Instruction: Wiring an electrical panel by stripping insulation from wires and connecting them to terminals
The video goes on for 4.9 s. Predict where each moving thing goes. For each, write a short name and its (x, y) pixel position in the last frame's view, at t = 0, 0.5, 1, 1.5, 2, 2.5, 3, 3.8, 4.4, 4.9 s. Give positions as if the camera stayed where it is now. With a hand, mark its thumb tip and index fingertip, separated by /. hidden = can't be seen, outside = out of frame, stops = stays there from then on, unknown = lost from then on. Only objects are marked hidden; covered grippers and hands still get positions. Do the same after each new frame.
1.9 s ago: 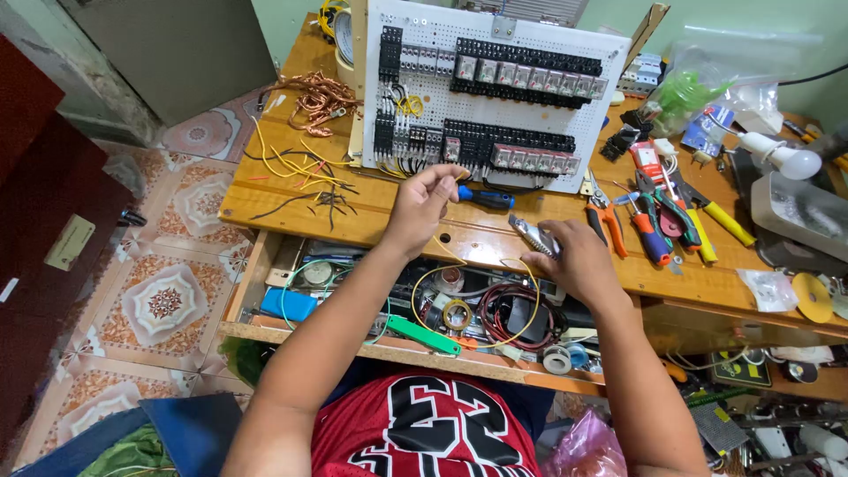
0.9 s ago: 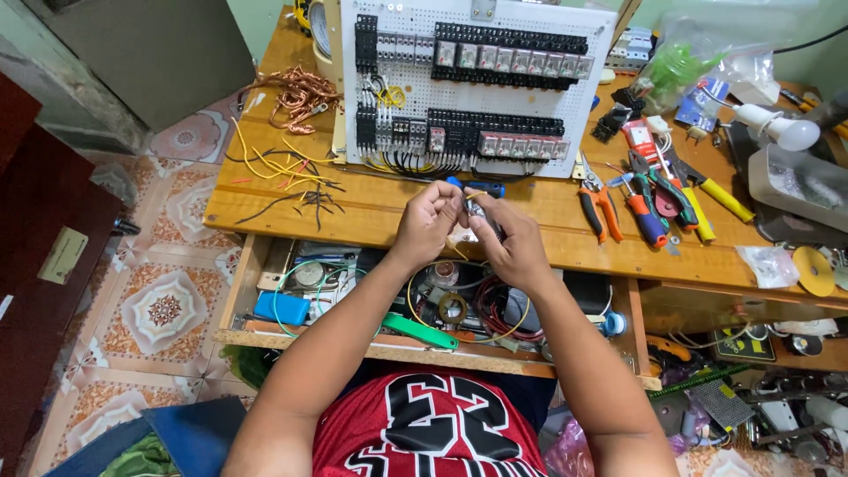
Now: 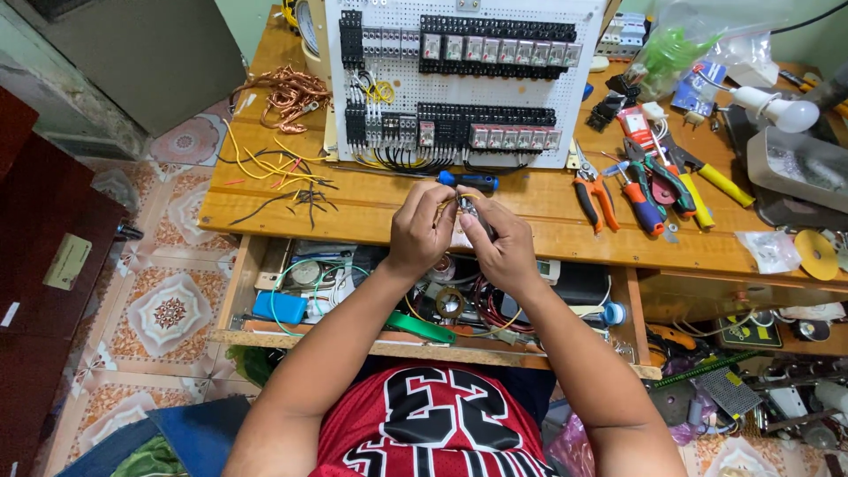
long yellow wire: (448, 252) (444, 254) (448, 254) (444, 259) (429, 286) (425, 290) (428, 307) (452, 293) (442, 286) (442, 279)
silver utility knife: (476, 216) (473, 221) (472, 225) (471, 226) (468, 227) (466, 230) (489, 221) (516, 212) stops
left hand: (455, 199)/(454, 193) (449, 203)/(454, 200) (450, 204)/(454, 211) (445, 206)/(452, 216) (445, 201)/(453, 223) (441, 203)/(449, 227) (424, 185)/(430, 214) (462, 219)/(470, 217) (465, 229)/(462, 235) (456, 222)/(462, 208)
right hand: (463, 216)/(457, 188) (461, 224)/(456, 193) (462, 228)/(457, 195) (462, 229)/(457, 198) (463, 234)/(459, 203) (458, 236)/(453, 201) (481, 223)/(474, 205) (480, 206)/(480, 209) (464, 233)/(477, 248) (449, 228)/(466, 252)

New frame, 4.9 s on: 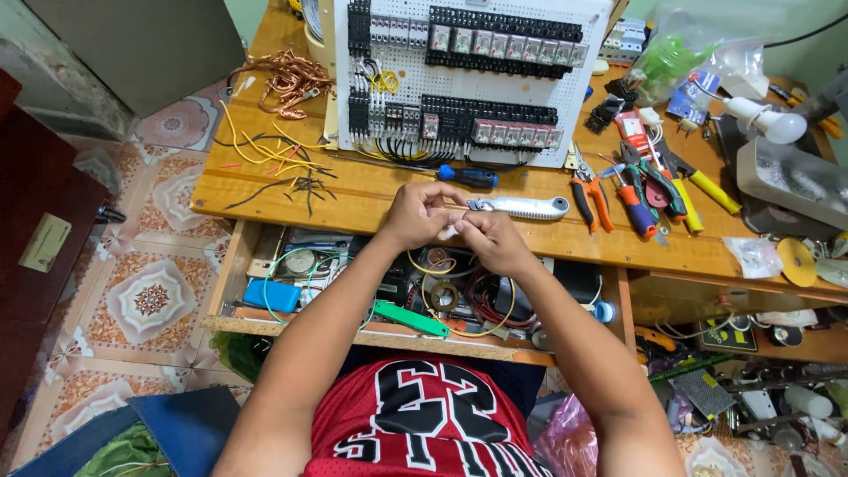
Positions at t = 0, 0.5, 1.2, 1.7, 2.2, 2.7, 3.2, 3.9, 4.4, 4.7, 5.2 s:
long yellow wire: (441, 272) (440, 264) (454, 286) (459, 295) (461, 288) (454, 284) (448, 273) (451, 286) (447, 275) (448, 271) (445, 263)
left hand: (456, 216)/(463, 202) (462, 205)/(457, 197) (469, 206)/(473, 202) (463, 204)/(461, 201) (463, 205)/(467, 201) (471, 216)/(473, 222) (467, 212)/(464, 214) (473, 212)/(471, 216) (464, 211)/(465, 197) (452, 193)/(463, 189) (451, 187)/(454, 186)
right hand: (451, 221)/(467, 245) (465, 213)/(468, 232) (480, 208)/(474, 208) (465, 214)/(465, 210) (475, 205)/(473, 204) (472, 215)/(467, 223) (467, 227)/(475, 230) (471, 226)/(466, 243) (466, 222)/(470, 233) (470, 229)/(482, 242) (454, 215)/(444, 216)

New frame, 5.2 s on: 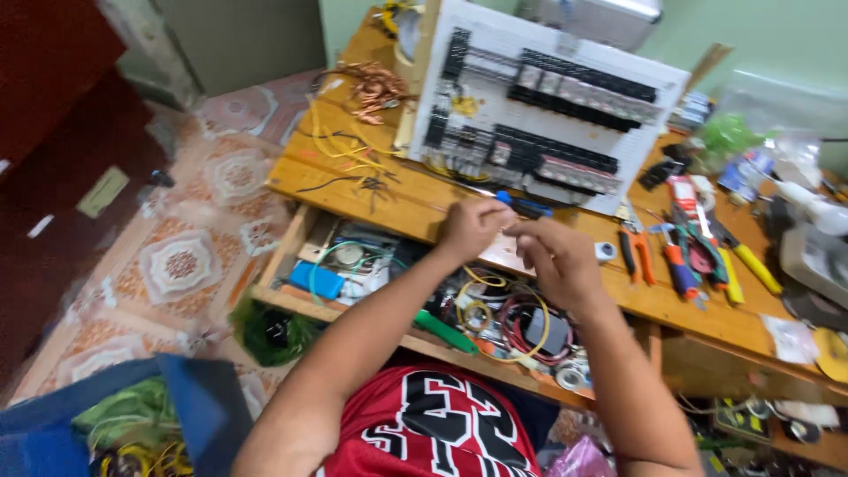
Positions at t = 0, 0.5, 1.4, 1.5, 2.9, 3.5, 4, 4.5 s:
long yellow wire: (490, 282) (485, 282) (517, 272) (530, 276) (536, 274) (519, 294) (528, 290) (534, 292)
silver utility knife: (596, 249) (596, 249) (596, 249) (596, 249) (561, 238) (508, 224) stops
left hand: (511, 211)/(513, 212) (494, 216)/(495, 222) (525, 204)/(520, 195) (520, 208)/(516, 198) (468, 216)/(466, 212) stops
right hand: (519, 236)/(510, 235) (352, 171)/(361, 158) (529, 230)/(520, 234) (541, 223)/(531, 222) (548, 249)/(554, 225) (501, 233)/(501, 210) (503, 231)/(497, 216) (509, 234)/(493, 211)

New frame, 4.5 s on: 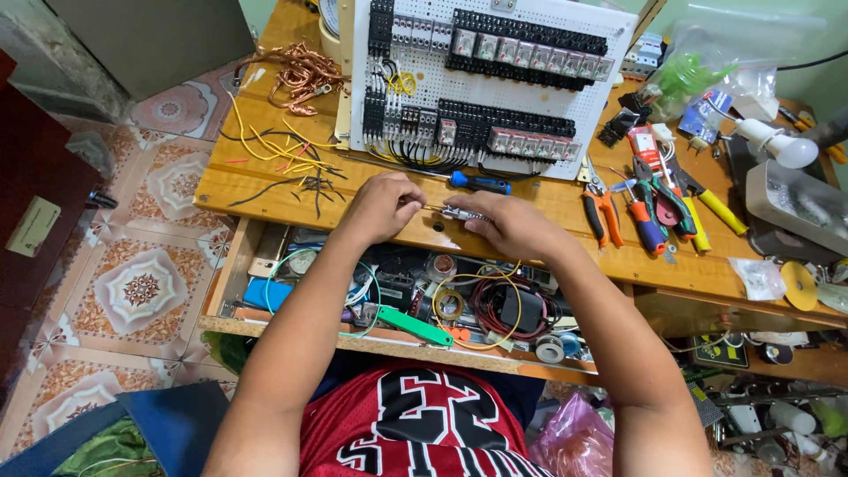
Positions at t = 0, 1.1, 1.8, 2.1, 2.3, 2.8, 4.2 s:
silver utility knife: (465, 215) (454, 210) (450, 209) stops
right hand: (468, 222)/(447, 200) (462, 217)/(438, 199) (452, 213)/(434, 199) stops

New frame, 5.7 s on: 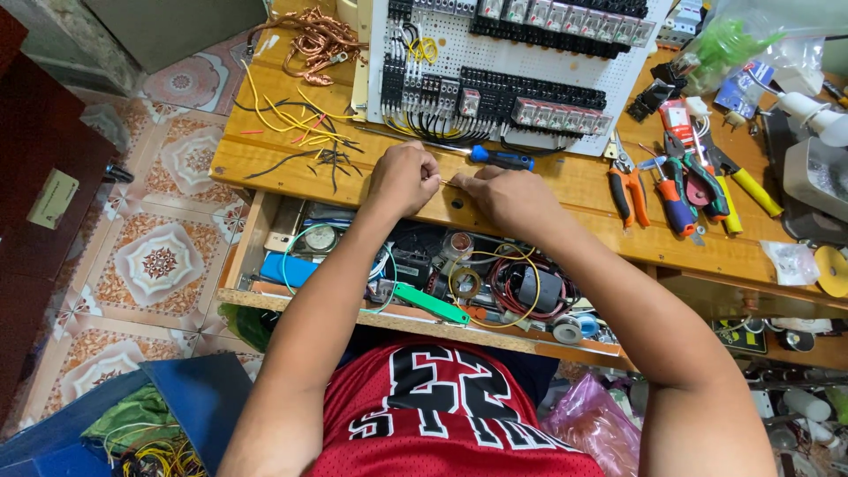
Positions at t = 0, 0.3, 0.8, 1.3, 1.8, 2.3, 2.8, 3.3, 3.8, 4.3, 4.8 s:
left hand: (434, 178)/(432, 182) (434, 178)/(433, 183) (435, 179)/(431, 185) (437, 182)/(432, 186) (444, 177)/(441, 175) (455, 201)/(453, 174) (447, 183)/(446, 181) (447, 175)/(439, 177) (445, 178)/(441, 178) (446, 187)/(445, 183) (446, 188)/(443, 187)

